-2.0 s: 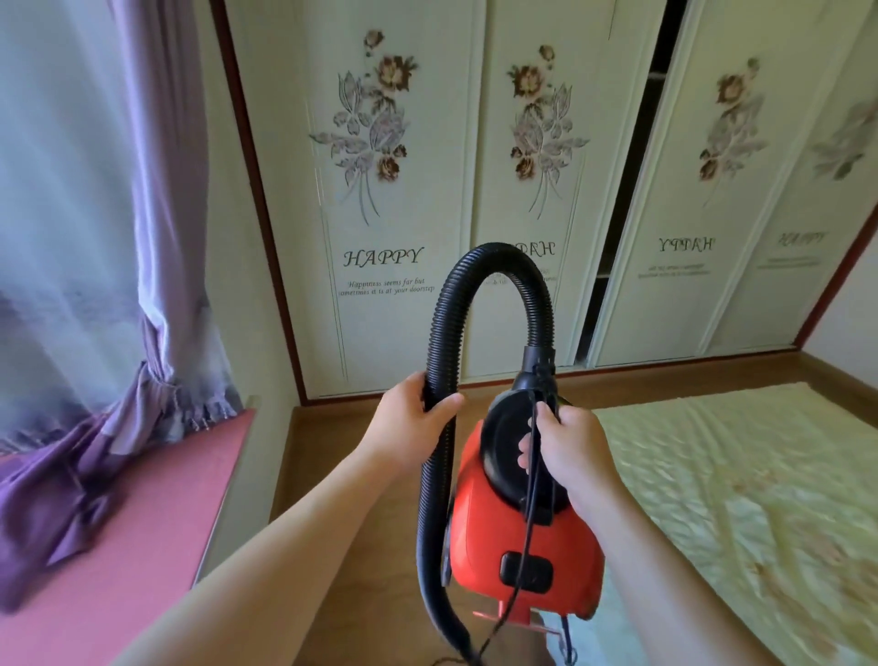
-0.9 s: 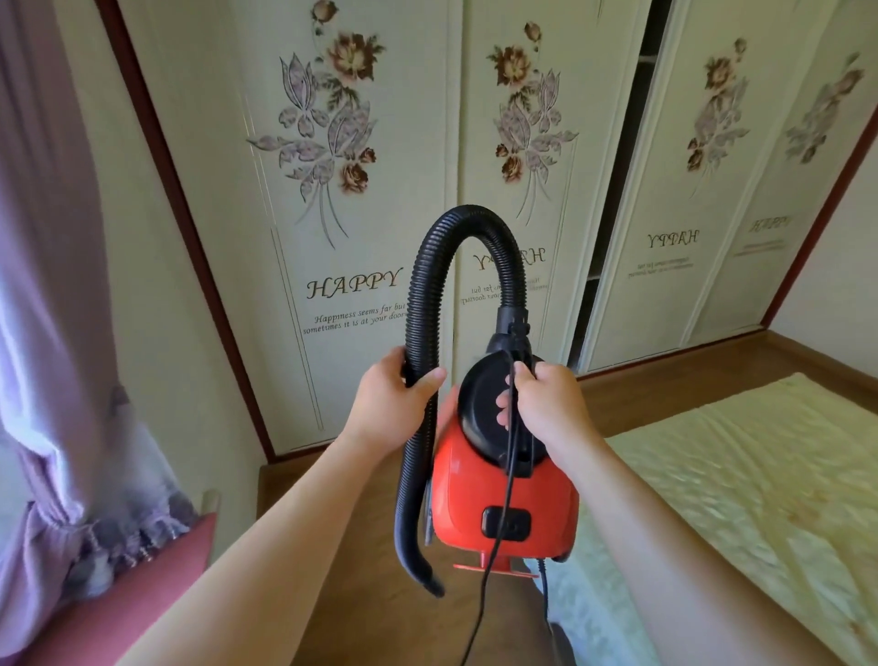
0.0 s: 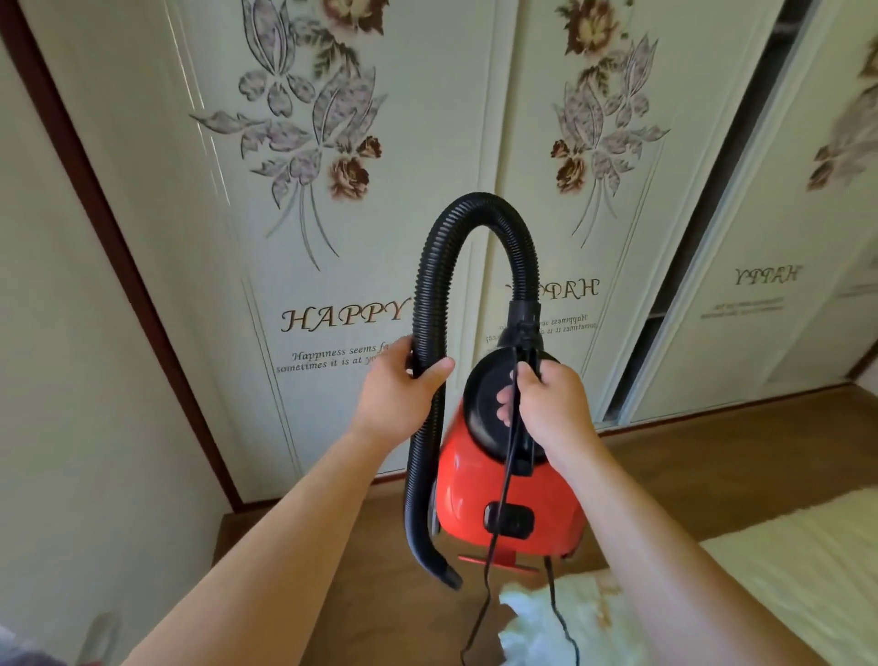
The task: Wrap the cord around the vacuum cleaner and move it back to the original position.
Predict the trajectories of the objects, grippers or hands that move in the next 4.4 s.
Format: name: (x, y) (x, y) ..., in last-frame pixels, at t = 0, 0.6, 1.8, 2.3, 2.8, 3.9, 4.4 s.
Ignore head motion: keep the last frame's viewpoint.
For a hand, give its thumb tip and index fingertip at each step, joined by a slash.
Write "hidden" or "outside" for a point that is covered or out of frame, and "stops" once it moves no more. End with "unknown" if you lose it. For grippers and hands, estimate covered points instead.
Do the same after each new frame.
red and black vacuum cleaner with hose and cord: (509, 460) (521, 339) (693, 280) (789, 290) (874, 284) outside outside
left hand: (446, 356)/(438, 355) (496, 264)/(494, 259) (693, 236)/(694, 231) (794, 245)/(795, 242) (870, 244)/(871, 240) outside outside
right hand: (525, 365)/(510, 379) (552, 281)/(540, 288) (734, 256)/(722, 260) (834, 262)/(818, 265) outside outside outside

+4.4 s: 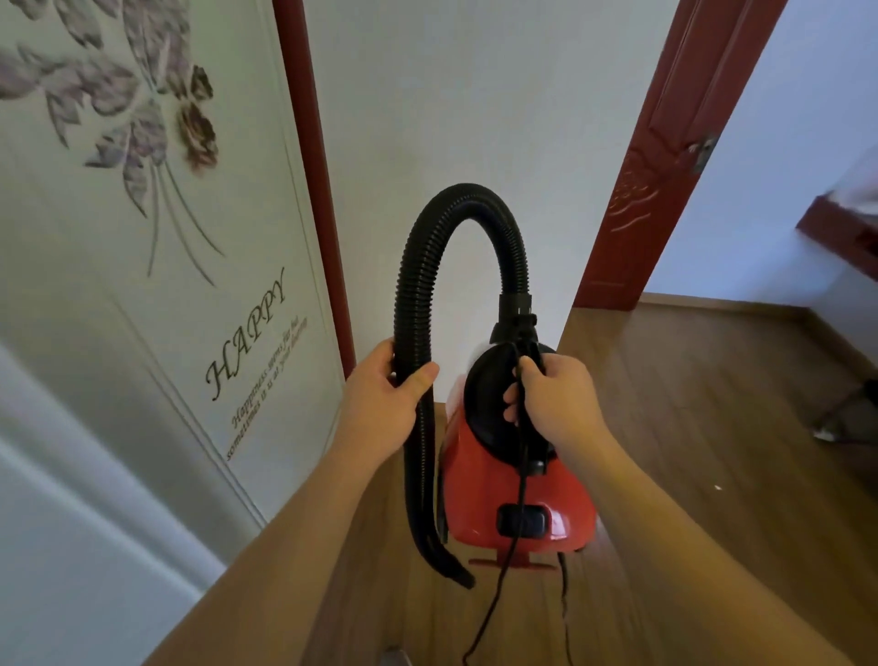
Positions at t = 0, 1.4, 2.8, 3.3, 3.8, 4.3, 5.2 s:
red and black vacuum cleaner with hose and cord: (516, 455) (502, 256) (436, 268) (408, 324) (382, 382) (384, 413) (380, 439)
left hand: (432, 361)/(425, 342) (442, 222)/(438, 216) (408, 281)/(409, 285) (396, 351)/(395, 354) (373, 413)/(373, 413) (377, 450)/(378, 451) (382, 478)/(379, 481)
right hand: (527, 359)/(509, 375) (478, 221)/(478, 231) (397, 261)/(408, 264) (379, 329)/(390, 325) (363, 389)/(371, 383) (369, 424)/(376, 419) (368, 450)/(374, 445)

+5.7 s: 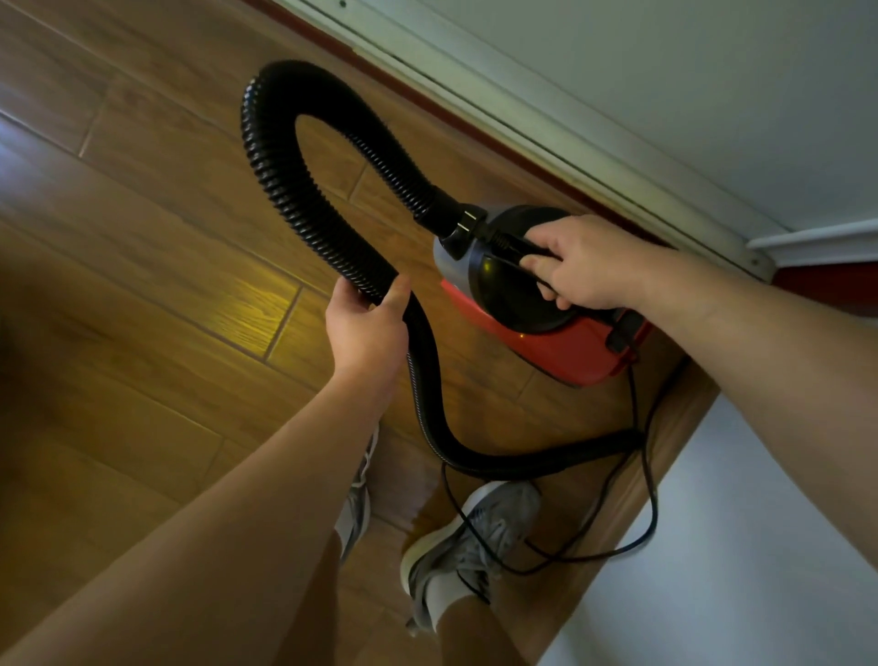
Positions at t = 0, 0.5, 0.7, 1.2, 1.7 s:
red and black vacuum cleaner with hose and cord: (536, 293) (541, 297) (538, 300) (534, 304) (519, 320)
left hand: (401, 275)/(394, 266) (409, 283)/(402, 280) (404, 296)/(397, 291) (396, 319)/(386, 310) (368, 336)/(355, 331)
right hand: (520, 259)/(525, 279) (536, 249)/(540, 270) (536, 248)/(548, 267) (560, 263)/(568, 244) (555, 300)/(579, 258)

